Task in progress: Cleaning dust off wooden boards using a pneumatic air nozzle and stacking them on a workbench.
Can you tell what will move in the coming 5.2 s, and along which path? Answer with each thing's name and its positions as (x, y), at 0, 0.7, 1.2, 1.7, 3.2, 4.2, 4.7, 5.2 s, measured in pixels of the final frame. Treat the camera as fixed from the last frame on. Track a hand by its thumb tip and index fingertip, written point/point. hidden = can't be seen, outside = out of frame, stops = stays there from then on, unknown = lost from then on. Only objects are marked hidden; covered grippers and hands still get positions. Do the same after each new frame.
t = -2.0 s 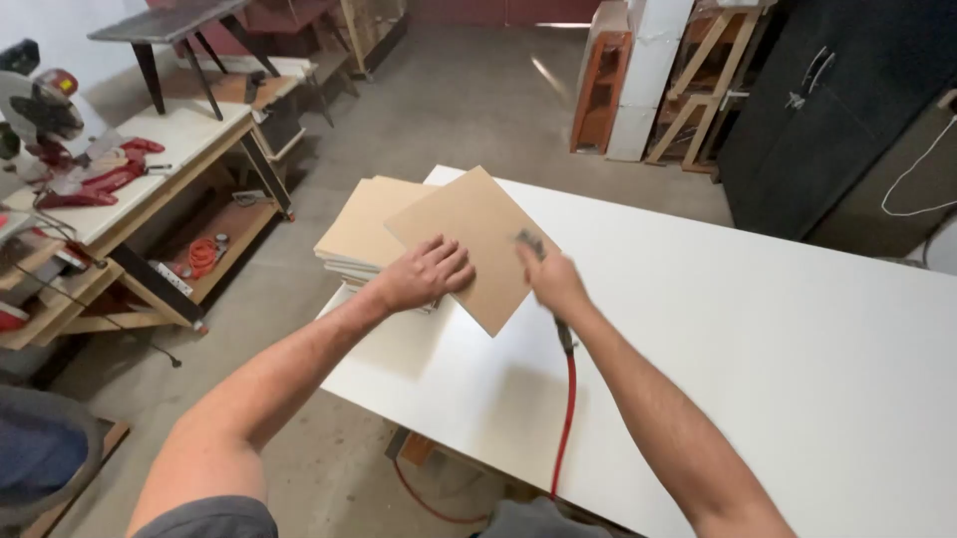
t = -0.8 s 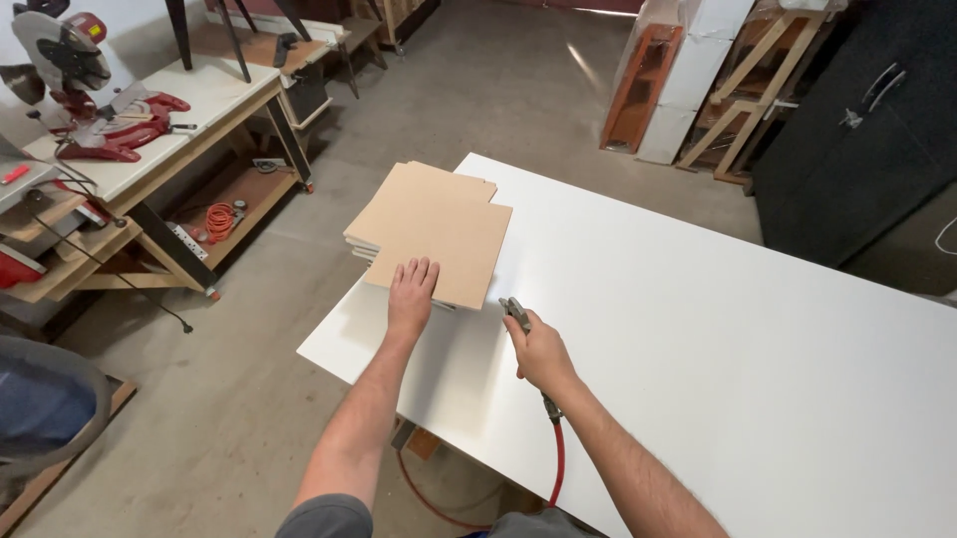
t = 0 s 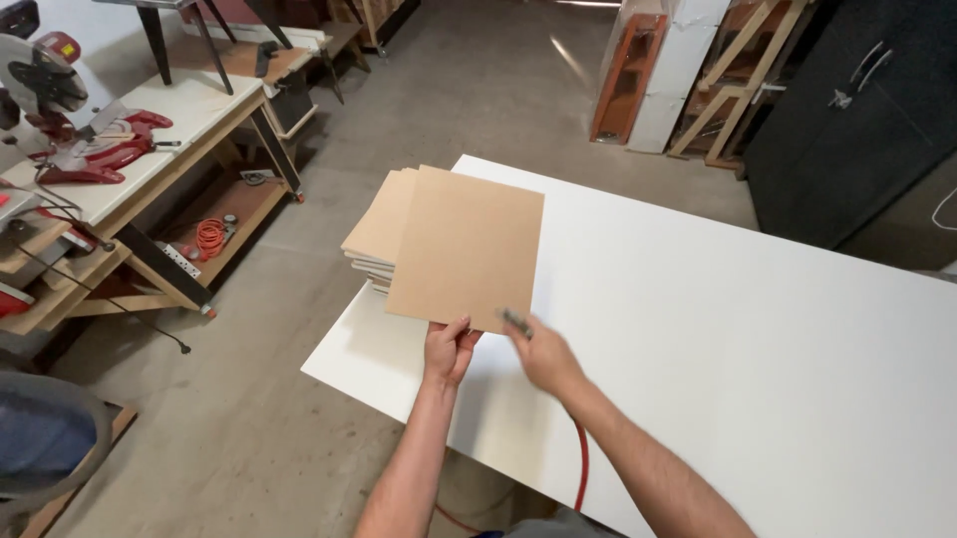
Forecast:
air nozzle with red hose: (519, 324) (495, 291) (524, 240) (578, 236) (540, 277) (547, 375) (650, 329) (646, 267)
square wooden board: (468, 248) (517, 257) (526, 286) (520, 299) (534, 288) (500, 266) (545, 250) (546, 274)
left hand: (470, 317)/(453, 297) (488, 308)/(476, 291) (490, 332)/(480, 317) (481, 346)/(473, 329) (490, 321)/(480, 306) (464, 293)/(447, 279) (509, 276)/(529, 266) (513, 302)/(525, 295)
right hand: (499, 320)/(513, 329) (483, 300)/(499, 305) (511, 245)/(522, 252) (567, 236)/(575, 249) (527, 287)/(536, 289) (538, 384)/(548, 382) (632, 337)/(640, 354) (634, 269)/(643, 283)

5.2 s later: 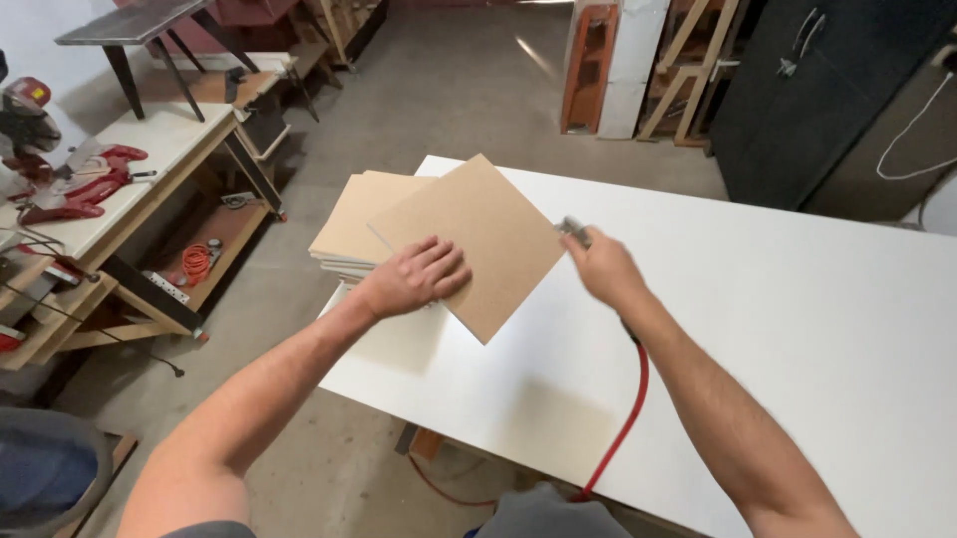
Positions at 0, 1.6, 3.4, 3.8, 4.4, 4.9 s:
air nozzle with red hose: (577, 233) (729, 432) hidden hidden (656, 386) (513, 392)
square wooden board: (471, 244) (609, 298) outside outside outside hidden
left hand: (458, 278)/(470, 271) (553, 331)/(591, 326) (940, 400)/(938, 381) outside/(683, 511) outside (428, 475)/(430, 475)
right hand: (564, 236)/(578, 249) (721, 426)/(705, 419) unknown

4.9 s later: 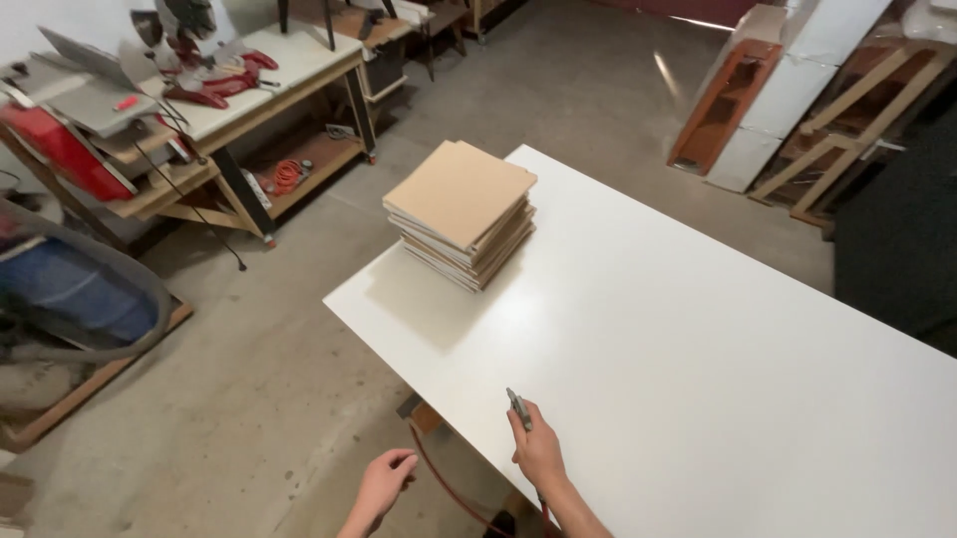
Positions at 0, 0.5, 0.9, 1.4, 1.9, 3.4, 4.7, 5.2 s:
air nozzle with red hose: (520, 409) (505, 383) (494, 377) (515, 246) (532, 191) (455, 201) (407, 177) (490, 211)
square wooden board: (461, 193) (453, 202) (450, 211) (452, 159) (451, 153) (432, 159) (443, 180) (440, 170)
left hand: (412, 452)/(414, 453) (451, 239)/(453, 247) (443, 250)/(452, 251) (458, 194)/(460, 191) (459, 190)/(456, 182) (443, 199)/(441, 193) (417, 192)/(426, 191) (410, 184)/(422, 182)
right hand: (512, 410)/(512, 404) (494, 379)/(491, 375) (481, 376)/(479, 375) (497, 251)/(494, 276) (498, 188)/(511, 211) (447, 182)/(468, 195) (404, 162)/(420, 171) (483, 203)/(499, 223)

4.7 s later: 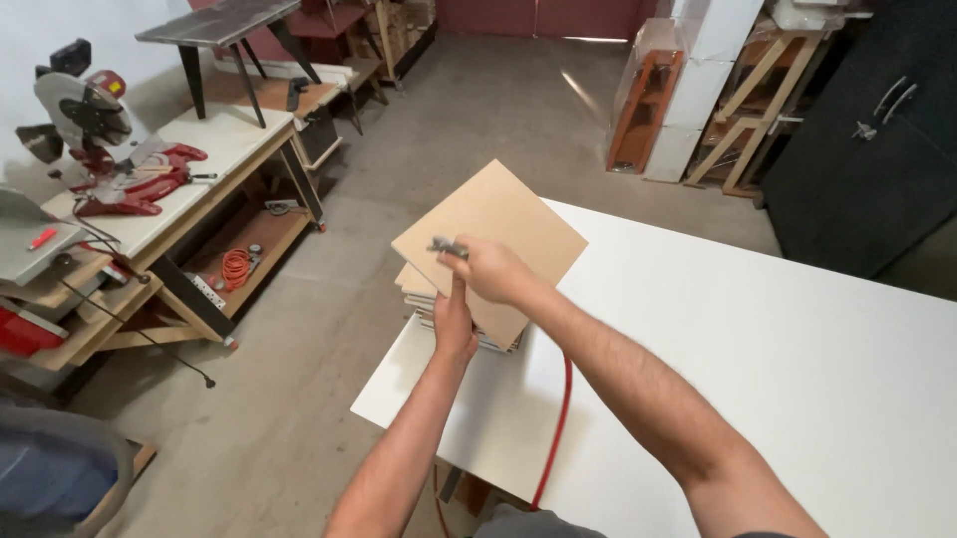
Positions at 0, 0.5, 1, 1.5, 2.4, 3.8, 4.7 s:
air nozzle with red hose: (453, 250) (539, 264) (502, 265) (587, 205) (524, 251) (508, 229) (571, 293)
square wooden board: (490, 244) (474, 232) (481, 229) (475, 231) (470, 177) (510, 256) (487, 231)
left hand: (456, 260)/(457, 256) (438, 252)/(444, 247) (443, 251)/(446, 245) (457, 264)/(441, 257) (462, 213)/(474, 203) (488, 277)/(509, 279) (467, 260)/(478, 258)
right hand: (451, 235)/(462, 240) (534, 257)/(548, 273) (486, 266)/(502, 278) (559, 216)/(573, 235) (520, 236)/(525, 256) (500, 229)/(507, 251) (566, 292)/(577, 313)

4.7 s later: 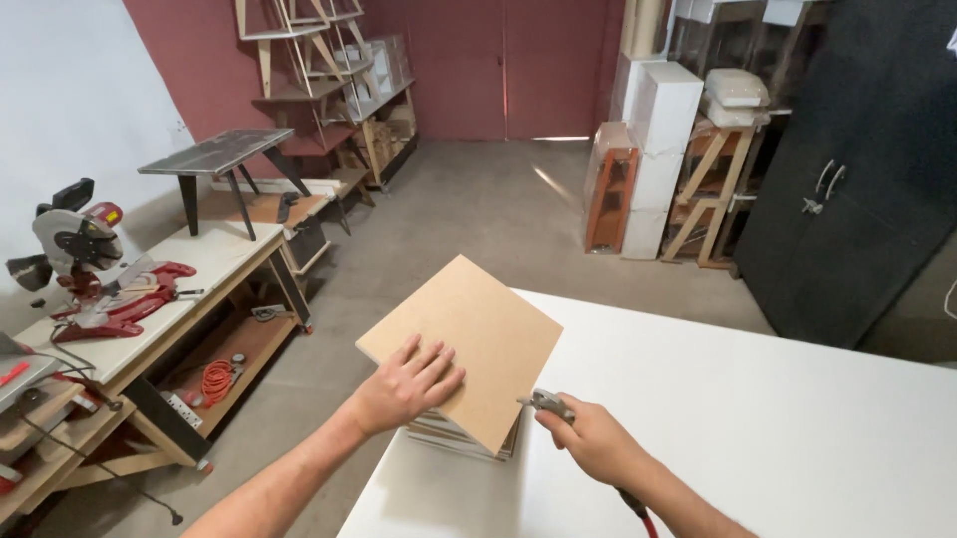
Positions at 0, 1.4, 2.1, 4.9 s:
air nozzle with red hose: (553, 405) (510, 336) (518, 391) outside
square wooden board: (462, 348) (452, 361) (418, 309) outside
left hand: (444, 380)/(455, 376) (446, 386)/(444, 379) (400, 369)/(380, 356) outside
right hand: (548, 405)/(561, 426) (488, 350)/(504, 372) (501, 407)/(504, 405) outside

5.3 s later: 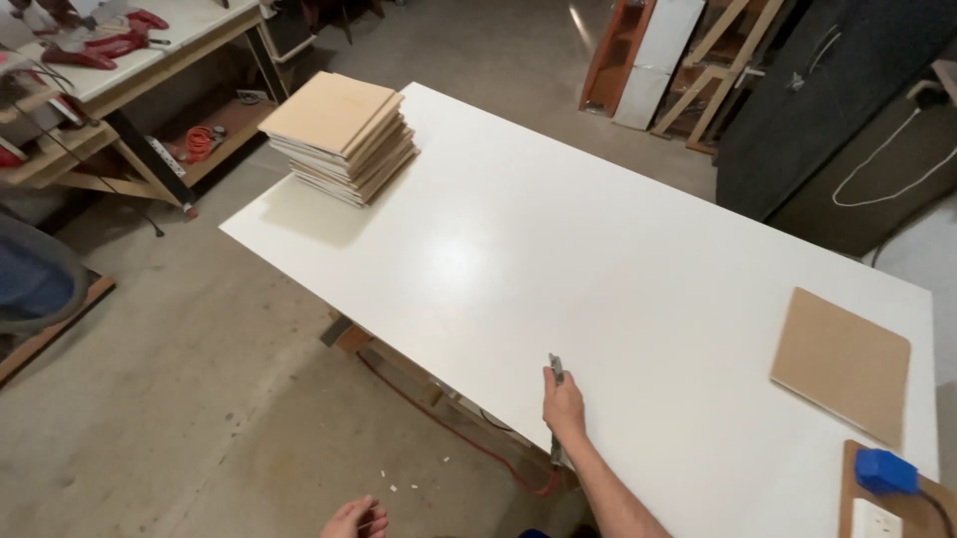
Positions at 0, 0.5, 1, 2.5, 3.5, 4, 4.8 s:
air nozzle with red hose: (556, 369) (367, 307) (384, 180) (333, 121) (286, 98) (308, 116) (321, 142)
square wooden board: (329, 112) (329, 112) (329, 112) (309, 92) (307, 93) (297, 93) (291, 84)
left hand: (369, 494)/(377, 504) (303, 429)/(310, 436) (302, 210)/(307, 218) (322, 142)/(324, 143) (297, 130)/(299, 134) (286, 121)/(300, 131) (274, 109)/(292, 117)
right hand: (549, 368)/(548, 387) (354, 310)/(361, 311) (374, 176)/(378, 201) (312, 114)/(336, 137) (268, 99)/(295, 115) (286, 114)/(312, 129) (301, 140)/(325, 157)

